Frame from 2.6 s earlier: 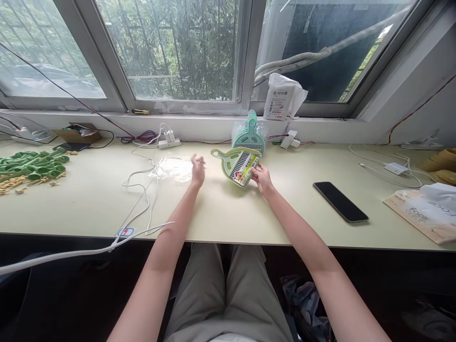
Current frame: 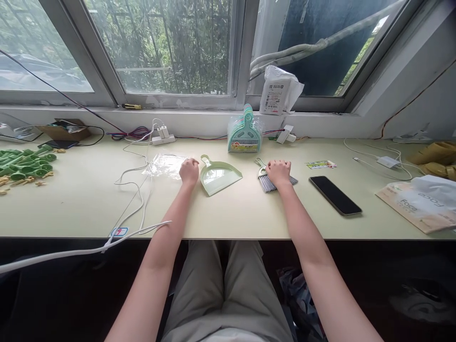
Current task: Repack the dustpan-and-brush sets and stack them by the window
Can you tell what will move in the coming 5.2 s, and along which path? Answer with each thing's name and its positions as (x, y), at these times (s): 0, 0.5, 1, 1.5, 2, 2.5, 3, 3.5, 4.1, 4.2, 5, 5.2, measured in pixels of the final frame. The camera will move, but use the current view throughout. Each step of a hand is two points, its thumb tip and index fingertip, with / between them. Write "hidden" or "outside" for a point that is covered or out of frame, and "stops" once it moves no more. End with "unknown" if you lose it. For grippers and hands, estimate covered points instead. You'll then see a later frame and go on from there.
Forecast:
light green dustpan: (219, 177) (228, 181) (238, 183) (245, 185) (246, 185) (249, 184) (248, 182) (247, 179) (246, 177) (245, 177) (243, 176) (241, 178)
green hand brush with grey bristles: (271, 177) (274, 181) (255, 178) (247, 183) (247, 183) (250, 183) (250, 181) (247, 178) (246, 176) (246, 176) (243, 176) (242, 178)
left hand: (194, 164)/(199, 164) (214, 171)/(211, 174) (224, 173)/(223, 182) (226, 177)/(231, 168) (223, 177)/(231, 173) (223, 176)/(232, 174) (224, 177)/(233, 173) (223, 177)/(230, 176) (223, 177)/(229, 176) (223, 177)/(229, 176) (233, 169)/(234, 162) (238, 178)/(239, 167)
right hand: (269, 165)/(269, 167) (266, 175)/(269, 174) (250, 170)/(252, 168) (238, 176)/(240, 175) (237, 177)/(239, 176) (237, 178)/(238, 178) (239, 179)/(238, 176) (238, 178)/(237, 175) (239, 177)/(238, 175) (239, 177)/(238, 175) (241, 165)/(245, 167) (241, 165)/(244, 167)

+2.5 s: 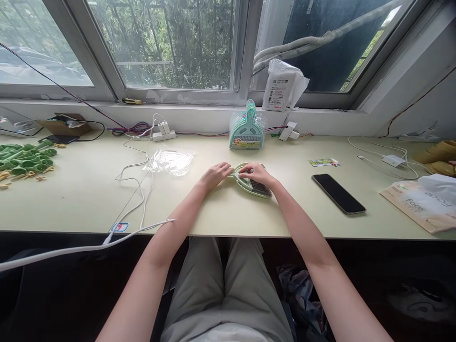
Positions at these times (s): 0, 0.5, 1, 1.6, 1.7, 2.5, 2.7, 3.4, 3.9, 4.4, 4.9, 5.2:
light green dustpan: (250, 181) (250, 179) (248, 177) (247, 174) (247, 174) (244, 173) (243, 175) (228, 163) stops
green hand brush with grey bristles: (252, 181) (251, 178) (249, 176) (248, 173) (248, 173) (245, 173) (243, 175) (228, 163) stops
colourful paper label card: (324, 162) (324, 162) (324, 162) (324, 162) (324, 162) (324, 162) (324, 162) (324, 162) (324, 161) (285, 156) (274, 157) (271, 161)
left hand: (225, 173)/(233, 171) (225, 174)/(234, 171) (225, 174)/(232, 173) (225, 174)/(231, 173) (225, 174)/(230, 173) (234, 166)/(236, 159) (240, 175)/(241, 164) (218, 164)/(216, 156) stops
right hand: (239, 175)/(239, 175) (241, 176)/(240, 173) (239, 175)/(238, 172) (240, 174)/(239, 172) (240, 174)/(239, 172) (243, 162)/(246, 164) (243, 162)/(246, 164) (289, 166)/(297, 164) (292, 162)/(303, 159) (284, 160)/(284, 159) (282, 163)/(281, 162) (279, 167)/(280, 163)

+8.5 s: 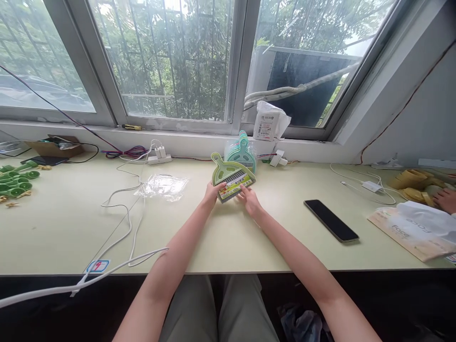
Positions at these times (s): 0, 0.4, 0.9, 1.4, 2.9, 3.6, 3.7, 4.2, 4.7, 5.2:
light green dustpan: (232, 178) (234, 180) (232, 181) (236, 180) (230, 192) (234, 185) (235, 185) (234, 178) (240, 174) (240, 175)
green hand brush with grey bristles: (231, 176) (234, 178) (231, 179) (235, 179) (229, 192) (233, 184) (234, 184) (234, 177) (240, 173) (240, 174)
colourful paper label card: (235, 185) (238, 187) (237, 188) (241, 186) (236, 194) (239, 190) (239, 189) (238, 184) (245, 183) (248, 182)
clear plastic bag: (162, 186) (162, 186) (162, 186) (162, 186) (190, 182) (211, 172) (221, 168) (224, 161) (232, 161) (236, 162)
left hand: (228, 183)/(225, 177) (230, 186)/(227, 180) (229, 187)/(227, 179) (208, 178)/(205, 170) (196, 187)/(200, 182) (217, 184)/(224, 179) (222, 185)/(228, 179) (220, 173)/(221, 170) (233, 182)/(238, 183) (237, 187)/(242, 187)

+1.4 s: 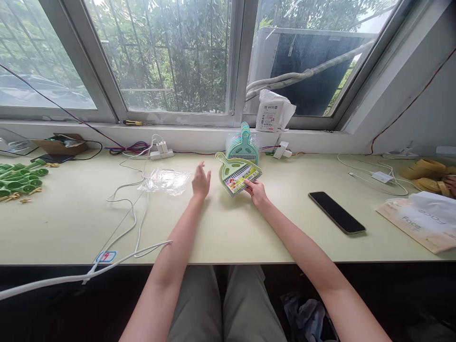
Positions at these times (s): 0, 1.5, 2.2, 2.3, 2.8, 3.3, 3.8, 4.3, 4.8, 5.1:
light green dustpan: (237, 174) (231, 186) (236, 178) (236, 178) (235, 171) (242, 168) (242, 168) (245, 166) (249, 160) (249, 160)
green hand brush with grey bristles: (237, 173) (231, 185) (235, 177) (236, 177) (235, 170) (241, 167) (241, 167) (244, 165) (248, 159) (248, 159)
colourful paper label card: (242, 180) (238, 188) (240, 183) (241, 182) (240, 178) (247, 176) (249, 175) (251, 175) (253, 169) (253, 170)
clear plastic bag: (166, 181) (191, 176) (212, 166) (222, 162) (225, 155) (233, 154) (237, 156) (241, 159) (247, 152) (247, 154)
left hand: (209, 172)/(206, 164) (198, 181)/(202, 176) (218, 178)/(225, 172) (223, 179)/(229, 172) (221, 166)/(222, 164) (234, 176)/(239, 176) (238, 180)/(243, 180) (240, 178)/(227, 167) (243, 177)/(227, 166) (243, 177)/(240, 171)
right hand: (244, 180)/(244, 179) (241, 186)/(240, 184) (240, 182)/(242, 181) (239, 182)/(241, 182) (242, 178)/(244, 178) (247, 175)/(249, 175) (246, 176)/(249, 175) (249, 175)/(252, 174) (253, 171)/(256, 171) (255, 171)/(256, 169)

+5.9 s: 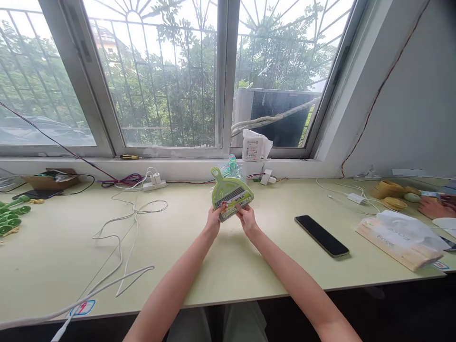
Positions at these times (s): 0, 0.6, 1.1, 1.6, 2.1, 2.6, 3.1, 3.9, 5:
light green dustpan: (230, 196) (230, 198) (223, 200) (221, 202) (224, 204) (227, 205) (231, 205) (233, 195) (233, 184)
green hand brush with grey bristles: (229, 195) (230, 197) (222, 198) (220, 201) (223, 203) (226, 203) (231, 203) (233, 194) (233, 184)
colourful paper label card: (234, 204) (235, 207) (226, 207) (222, 210) (225, 213) (229, 213) (232, 213) (234, 205) (232, 191)
clear plastic bag: (230, 194) (230, 202) (224, 202) (221, 205) (224, 205) (227, 205) (231, 205) (233, 193) (233, 182)
left hand: (228, 204)/(225, 201) (227, 210)/(226, 205) (218, 211)/(220, 207) (213, 211)/(215, 206) (218, 213)/(221, 211) (225, 217)/(225, 209) (224, 208)/(215, 198) (219, 206)/(209, 195) (218, 192)/(217, 188)
right hand: (237, 204)/(238, 202) (235, 206)/(238, 206) (236, 203)/(234, 206) (239, 209)/(233, 202) (240, 206)/(236, 207) (241, 209)/(238, 203) (245, 208)/(243, 205) (245, 204)/(246, 201) (245, 192)/(246, 195)

